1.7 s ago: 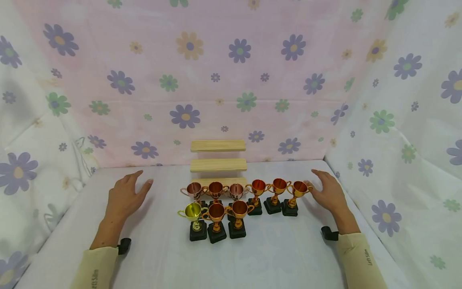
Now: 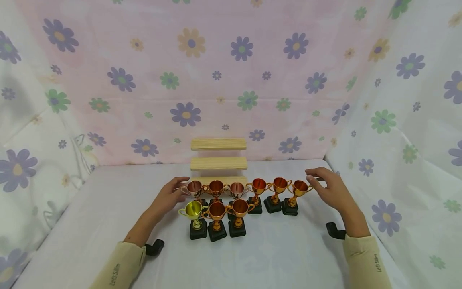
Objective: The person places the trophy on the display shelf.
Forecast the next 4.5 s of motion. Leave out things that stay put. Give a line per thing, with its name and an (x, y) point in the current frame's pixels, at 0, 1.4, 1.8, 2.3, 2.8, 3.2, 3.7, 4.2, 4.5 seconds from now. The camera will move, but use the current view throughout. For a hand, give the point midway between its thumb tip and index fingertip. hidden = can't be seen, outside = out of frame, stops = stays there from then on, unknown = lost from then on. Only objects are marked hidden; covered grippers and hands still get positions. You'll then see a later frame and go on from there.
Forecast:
small orange-gold trophy with black base: (294, 197) (295, 197) (298, 194) (300, 190) (300, 179) (301, 170) (296, 156) (286, 147) (280, 143)
right hand: (301, 175) (292, 190) (295, 186) (298, 182) (298, 172) (299, 162) (293, 149) (282, 139) (276, 135)

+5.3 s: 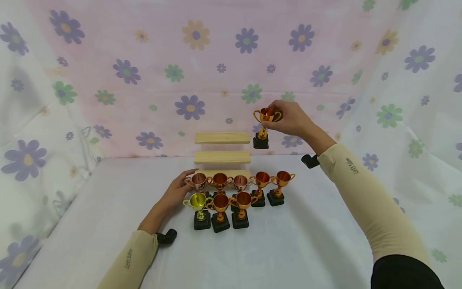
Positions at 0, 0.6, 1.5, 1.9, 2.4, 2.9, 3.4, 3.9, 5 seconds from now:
small orange-gold trophy with black base: (263, 128) (245, 126) (229, 121) (223, 121) (217, 120) (210, 120) (207, 121) stops
right hand: (260, 119) (241, 115) (224, 110) (218, 110) (211, 109) (205, 109) (201, 110) (198, 111) (211, 117)

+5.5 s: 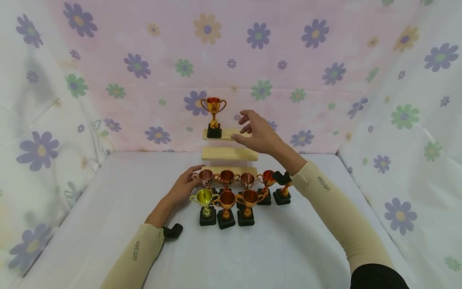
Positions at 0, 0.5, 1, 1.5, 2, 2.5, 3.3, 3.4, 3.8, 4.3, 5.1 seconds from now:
small orange-gold trophy with black base: (286, 188) (286, 188) (286, 188) (286, 188) (286, 188) (286, 188) (289, 187) (289, 187) (290, 187) (292, 184) (295, 175)
right hand: (231, 124) (244, 138) (260, 149) (274, 160) (279, 167) (281, 175) (282, 182) (282, 182) (283, 181) (284, 178) (290, 167)

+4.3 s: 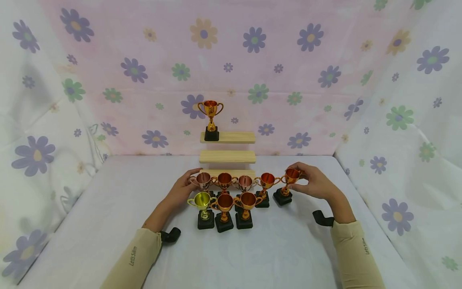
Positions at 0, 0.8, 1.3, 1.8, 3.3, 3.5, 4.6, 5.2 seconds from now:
small orange-gold trophy with black base: (287, 186) (291, 177) (288, 174) (286, 165) (264, 135) (257, 132) (233, 121) (231, 121)
right hand: (282, 180) (288, 169) (285, 166) (282, 156) (259, 126) (251, 122) (228, 110) (225, 110)

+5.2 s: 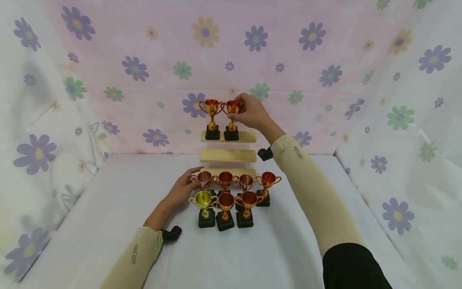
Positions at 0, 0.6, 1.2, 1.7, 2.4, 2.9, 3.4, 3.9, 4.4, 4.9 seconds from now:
right hand: (226, 109) (225, 110) (230, 112) (247, 121) (260, 138) (268, 152) (267, 165) (269, 171) (260, 183) (260, 183)

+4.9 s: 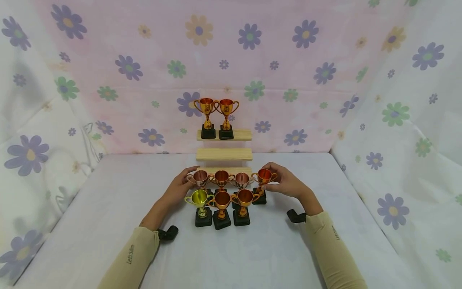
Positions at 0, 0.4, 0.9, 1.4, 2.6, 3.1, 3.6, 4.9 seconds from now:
small orange-gold trophy with black base: (262, 186) (263, 183) (265, 177) (266, 170) (260, 141) (255, 129) (249, 124) (244, 120)
right hand: (256, 181) (258, 178) (260, 172) (261, 164) (255, 133) (252, 120) (245, 114) (240, 112)

